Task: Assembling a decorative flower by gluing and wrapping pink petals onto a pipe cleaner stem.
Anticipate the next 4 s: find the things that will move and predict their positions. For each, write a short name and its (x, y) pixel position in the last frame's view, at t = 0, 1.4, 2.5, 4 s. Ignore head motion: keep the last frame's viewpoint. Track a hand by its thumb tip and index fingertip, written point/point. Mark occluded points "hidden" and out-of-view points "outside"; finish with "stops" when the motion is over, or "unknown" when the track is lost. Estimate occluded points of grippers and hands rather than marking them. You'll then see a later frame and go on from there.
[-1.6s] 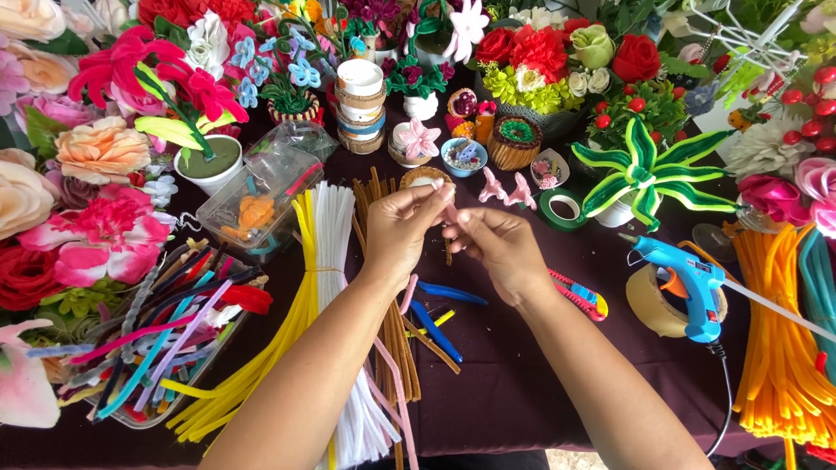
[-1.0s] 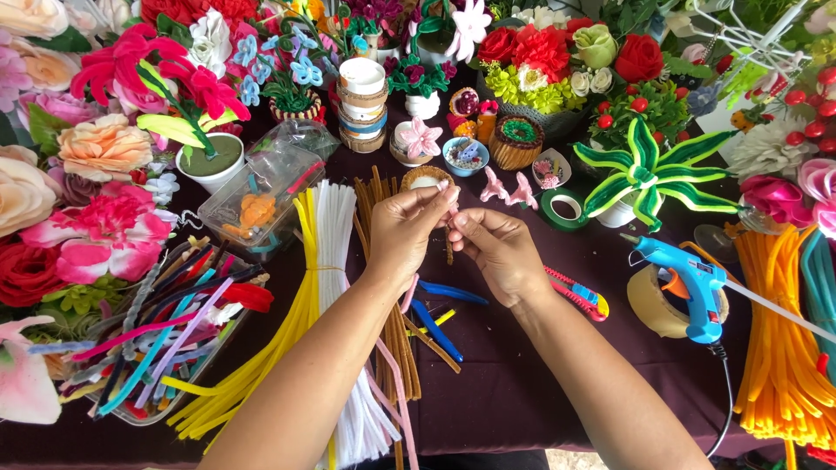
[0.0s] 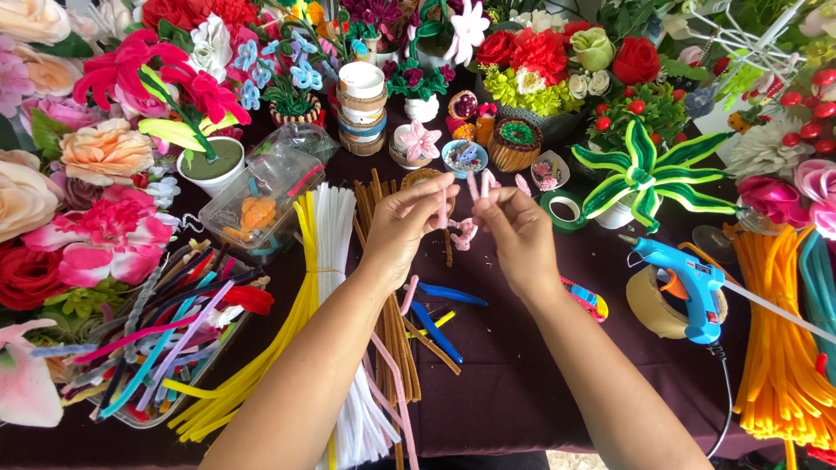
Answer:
short pink pipe cleaner petal pieces: (475, 193) (478, 197) (462, 206) (477, 206)
left hand: (447, 194)/(451, 175) (463, 227)/(473, 211) (445, 187)/(440, 185) (454, 203)/(460, 213)
right hand: (480, 200)/(480, 203) (475, 207)/(485, 203) (475, 216)/(477, 214) (475, 204)/(472, 218)

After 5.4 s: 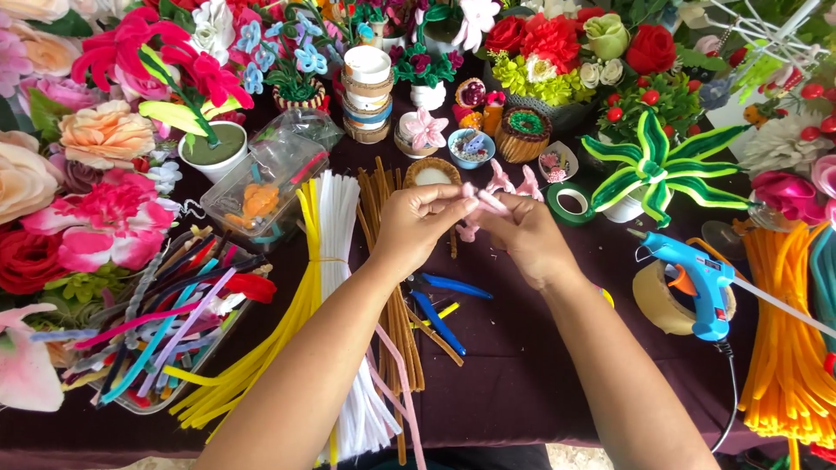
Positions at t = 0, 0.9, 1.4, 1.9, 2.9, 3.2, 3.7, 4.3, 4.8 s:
short pink pipe cleaner petal pieces: (483, 198) (488, 197) (495, 195) (479, 186) (456, 212) (454, 217) (473, 212) (486, 206) (489, 211)
left hand: (482, 206)/(480, 190) (472, 215)/(477, 186) (464, 216)/(473, 197) (460, 192)/(448, 161) (457, 193)/(452, 179) (459, 203)/(455, 193) (459, 208)/(451, 190) (472, 199)/(481, 190) (483, 216)/(493, 211)
right hand: (473, 213)/(471, 218) (465, 195)/(464, 207) (479, 195)/(483, 210) (491, 190)/(477, 191) (463, 214)/(461, 195) (454, 216)/(456, 210) (466, 202)/(471, 206) (483, 191)/(492, 194) (488, 193)/(494, 203)

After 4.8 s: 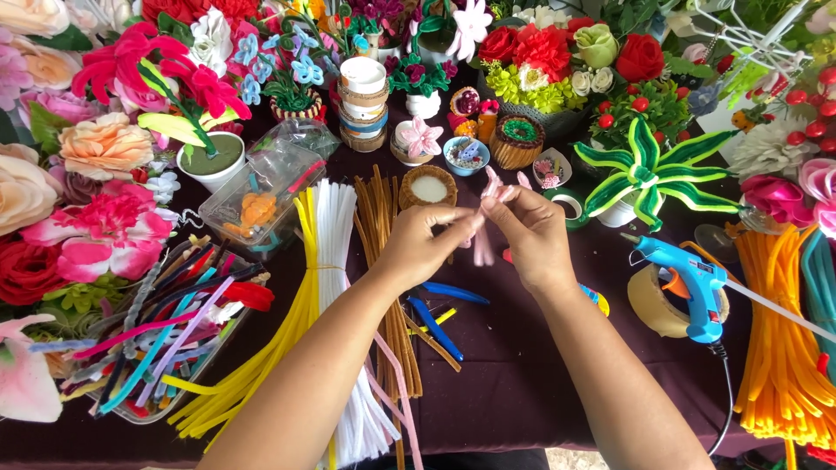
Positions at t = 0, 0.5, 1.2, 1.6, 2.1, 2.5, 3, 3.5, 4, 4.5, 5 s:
short pink pipe cleaner petal pieces: (483, 217) (460, 200) (457, 197) (461, 200) (460, 199) (456, 200) (455, 201) (455, 200) (458, 202) stops
left hand: (477, 221)/(487, 216) (455, 197)/(462, 191) (455, 199)/(455, 203) (458, 209)/(458, 210) (458, 210)/(455, 210) (453, 209)/(450, 208) (446, 205)/(445, 206) (445, 196)/(445, 197) (454, 203)/(453, 191) (458, 209)/(459, 197) (457, 212)/(460, 201)
right hand: (482, 198)/(488, 209) (470, 205)/(473, 200) (469, 213)/(473, 217) (467, 211)/(476, 218) (462, 222)/(470, 219) (465, 219)/(463, 219) (467, 211)/(463, 208) (467, 212)/(468, 208) (456, 221)/(461, 217) (454, 219)/(463, 213) (469, 215)/(463, 211)

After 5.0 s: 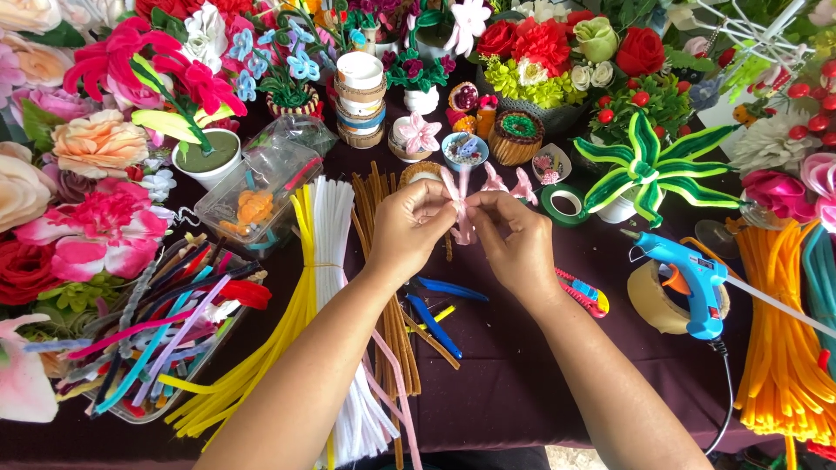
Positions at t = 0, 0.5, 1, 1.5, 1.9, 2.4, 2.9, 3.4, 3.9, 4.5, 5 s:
short pink pipe cleaner petal pieces: (460, 202) (461, 202) (462, 206) (465, 208) (462, 209) (462, 205) (452, 207) (435, 208) (447, 220) (458, 191) (466, 200)
left hand: (456, 209)/(458, 198) (459, 200)/(458, 190) (464, 204)/(467, 198) (469, 201)/(474, 211) (463, 197)/(470, 205) (463, 198)/(468, 207) (446, 190)/(450, 201) (448, 185)/(451, 200) (463, 191)/(461, 206) (462, 190)/(469, 204) (460, 198)/(473, 208)
right hand: (468, 211)/(461, 207) (463, 211)/(465, 196) (461, 217)/(458, 208) (457, 228)/(459, 219) (454, 229)/(456, 225) (452, 225)/(454, 224) (457, 220)/(458, 223) (448, 226)/(446, 231) (450, 214)/(429, 227) (456, 212)/(444, 235) (490, 192)/(486, 191)

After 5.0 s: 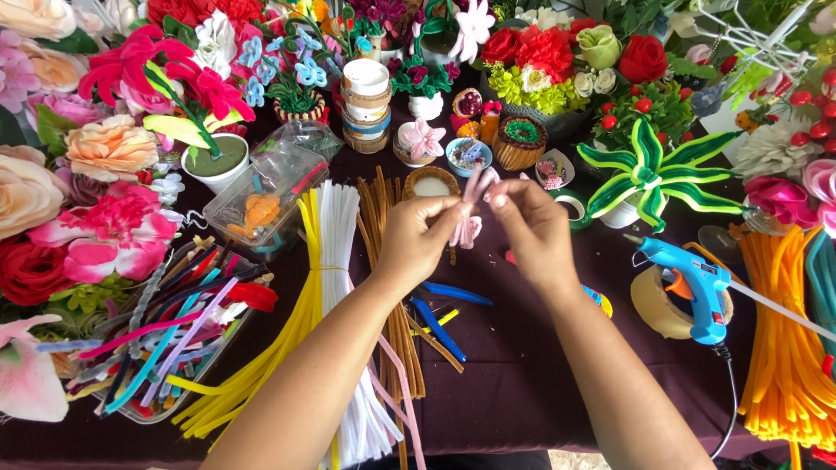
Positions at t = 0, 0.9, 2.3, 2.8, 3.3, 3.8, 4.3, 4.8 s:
short pink pipe cleaner petal pieces: (470, 204) (490, 208) (495, 215) (494, 220) (482, 210) (485, 207) (491, 216) (497, 226)
left hand: (464, 202)/(477, 212) (473, 218)/(477, 241) (472, 228)/(476, 249) (477, 233)/(483, 256) (478, 222)/(480, 242) (473, 222)/(472, 229) (472, 221)/(483, 240) (483, 229)/(491, 250)
right hand: (494, 196)/(490, 195) (502, 188)/(501, 204) (487, 227)/(479, 214) (484, 235)/(481, 229) (478, 222)/(479, 224) (484, 216)/(485, 218) (513, 206)/(503, 186) (491, 232)/(486, 222)

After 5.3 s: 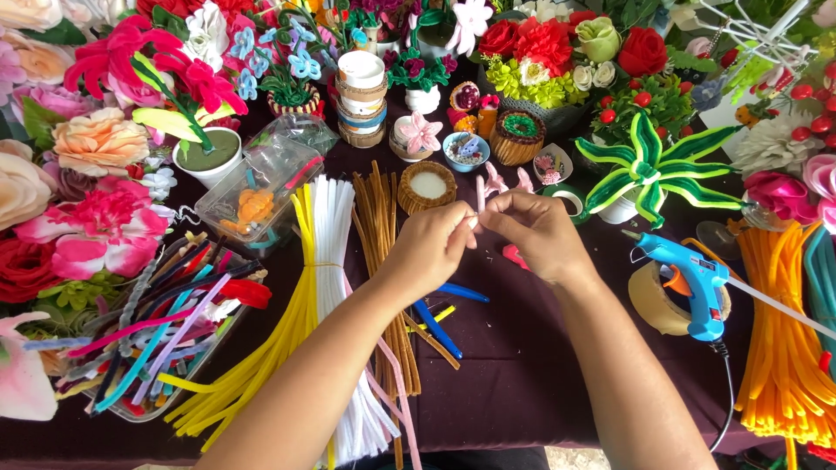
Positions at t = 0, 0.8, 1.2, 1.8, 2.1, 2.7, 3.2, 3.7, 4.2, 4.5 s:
short pink pipe cleaner petal pieces: (479, 206) (481, 197) (490, 194) (474, 231) (466, 224) (459, 218) (464, 224) (455, 208) (469, 227) (474, 214)
left hand: (473, 221)/(474, 238) (471, 213)/(475, 212) (475, 215)/(492, 206) (472, 223)/(468, 225) (461, 209)/(464, 214) (461, 201)/(463, 198) (465, 213)/(461, 201) (452, 199)/(451, 191) (463, 229)/(467, 221) (465, 225)/(469, 220)
right hand: (477, 221)/(479, 220) (484, 203)/(484, 208) (493, 214)/(496, 209) (481, 219)/(480, 221) (475, 211)/(469, 209) (454, 212)/(454, 206) (458, 216)/(461, 206) (450, 218)/(455, 197) (465, 228)/(463, 212) (464, 223)/(467, 197)

